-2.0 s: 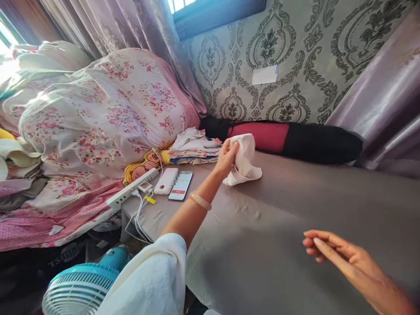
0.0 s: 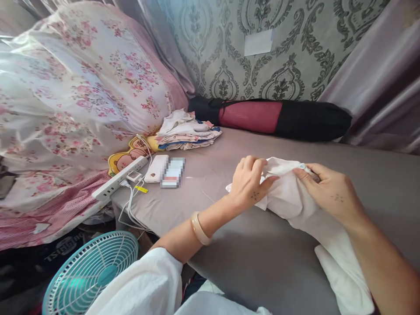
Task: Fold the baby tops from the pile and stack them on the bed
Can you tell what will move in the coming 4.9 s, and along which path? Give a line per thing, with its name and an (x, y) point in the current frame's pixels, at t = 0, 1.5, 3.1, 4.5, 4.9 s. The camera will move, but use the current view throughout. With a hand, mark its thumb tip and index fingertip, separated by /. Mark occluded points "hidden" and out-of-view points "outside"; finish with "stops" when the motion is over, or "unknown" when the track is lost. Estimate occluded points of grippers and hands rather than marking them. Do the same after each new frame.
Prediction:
white long-sleeved baby top: (299, 199) (332, 201) (347, 145) (331, 154) (337, 141)
left hand: (277, 178)/(268, 168) (279, 152)/(278, 151) unknown
right hand: (295, 171)/(293, 171) (398, 186)/(366, 177) outside outside outside

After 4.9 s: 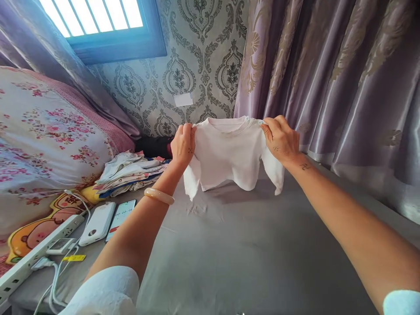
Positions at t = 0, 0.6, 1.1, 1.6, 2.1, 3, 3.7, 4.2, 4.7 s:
white long-sleeved baby top: (228, 154) (223, 179) (229, 213) (229, 218) (227, 203) stops
left hand: (194, 129)/(195, 131) (167, 131)/(169, 127) (202, 170)/(200, 171) (204, 177)/(203, 178) (205, 169)/(203, 170) (187, 179)/(184, 182) (198, 185)/(194, 186) (181, 189)/(176, 192) (172, 175)/(172, 175)
right hand: (262, 126)/(260, 124) (290, 132)/(283, 126) (253, 169)/(251, 169) (246, 178)/(246, 178) (242, 170)/(241, 171) (261, 181)/(266, 187) (257, 192)/(257, 193) (271, 206)/(274, 205) (293, 175)/(293, 174)

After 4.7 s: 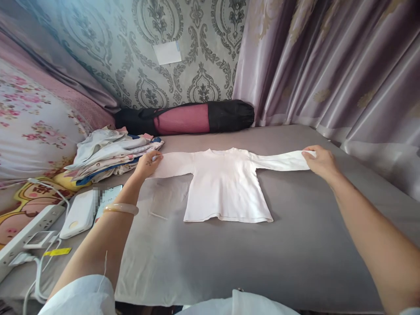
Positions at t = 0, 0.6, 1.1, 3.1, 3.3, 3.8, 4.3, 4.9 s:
white long-sleeved baby top: (225, 184) (225, 184) (225, 183) (221, 184) (222, 185) (225, 185) (224, 187) (223, 193)
left hand: (162, 157)/(162, 156) (163, 161)/(161, 157) (188, 196)/(183, 204) (194, 173)/(191, 170) (188, 178)/(189, 170) (204, 175)/(207, 173) (219, 161)/(212, 155) (208, 155)/(210, 153)
right hand: (303, 154)/(302, 153) (302, 163)/(305, 159) (262, 197)/(272, 207) (219, 190)/(220, 178) (223, 189)/(225, 177) (237, 182)/(241, 171) (226, 163)/(231, 156) (234, 153)/(231, 149)

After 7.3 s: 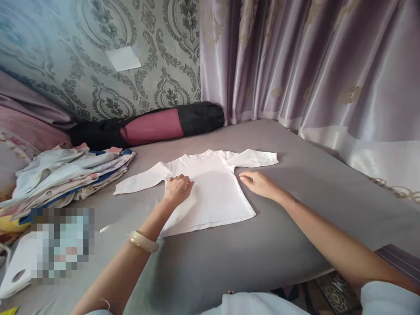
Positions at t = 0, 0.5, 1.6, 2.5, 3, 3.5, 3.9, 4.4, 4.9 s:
left hand: (191, 183)/(190, 187) (222, 167)/(225, 162) (232, 165)/(226, 154) (233, 168)/(227, 152) (195, 165)/(195, 157) (186, 172)/(188, 159) (183, 172)/(183, 156) (187, 168)/(188, 164) (187, 169)/(187, 165)
right hand: (243, 178)/(237, 177) (278, 157)/(279, 154) (273, 138)/(271, 135) (232, 137)/(230, 135) (220, 140)/(220, 139) (197, 150)/(197, 151) (188, 156)/(186, 160) (193, 168)/(197, 161) (216, 162)/(222, 155)

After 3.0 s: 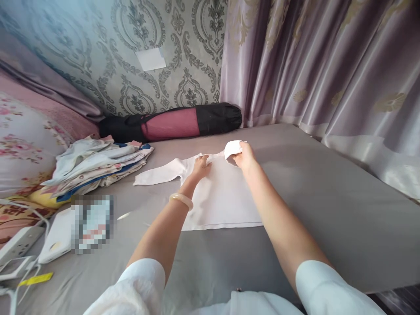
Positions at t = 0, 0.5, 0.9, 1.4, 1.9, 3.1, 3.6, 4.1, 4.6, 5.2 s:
left hand: (210, 164)/(210, 157) (200, 171)/(203, 158) (198, 170)/(199, 155) (202, 167)/(203, 164) (202, 168)/(202, 164) (206, 168)/(205, 163) (207, 169)/(205, 164) (206, 168)/(203, 163) (204, 168)/(202, 163) (193, 166)/(194, 160)
right hand: (237, 142)/(238, 141) (214, 150)/(212, 151) (204, 155)/(201, 159) (208, 168)/(211, 161) (230, 164)/(237, 157) (224, 160)/(230, 154) (215, 159)/(221, 153) (222, 159)/(228, 151) (228, 159)/(236, 153) (194, 163)/(195, 157)

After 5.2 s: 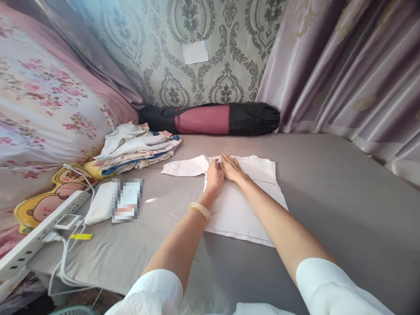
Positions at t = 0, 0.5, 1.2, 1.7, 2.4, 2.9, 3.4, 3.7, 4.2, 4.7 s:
left hand: (219, 166)/(220, 159) (206, 163)/(208, 156) (167, 166)/(162, 166) (172, 169)/(167, 168) (166, 147)/(164, 143) (198, 135)/(194, 136) (224, 147)/(222, 151) (238, 155)/(237, 163) (222, 173)/(223, 165) (228, 170)/(220, 164)
right hand: (220, 163)/(221, 156) (217, 164)/(219, 158) (214, 166)/(219, 158) (213, 166)/(212, 159) (210, 167)/(210, 159) (213, 166)/(209, 160) (243, 164)/(240, 162) (252, 159)/(238, 160) (248, 164)/(243, 158) (252, 168)/(254, 159)

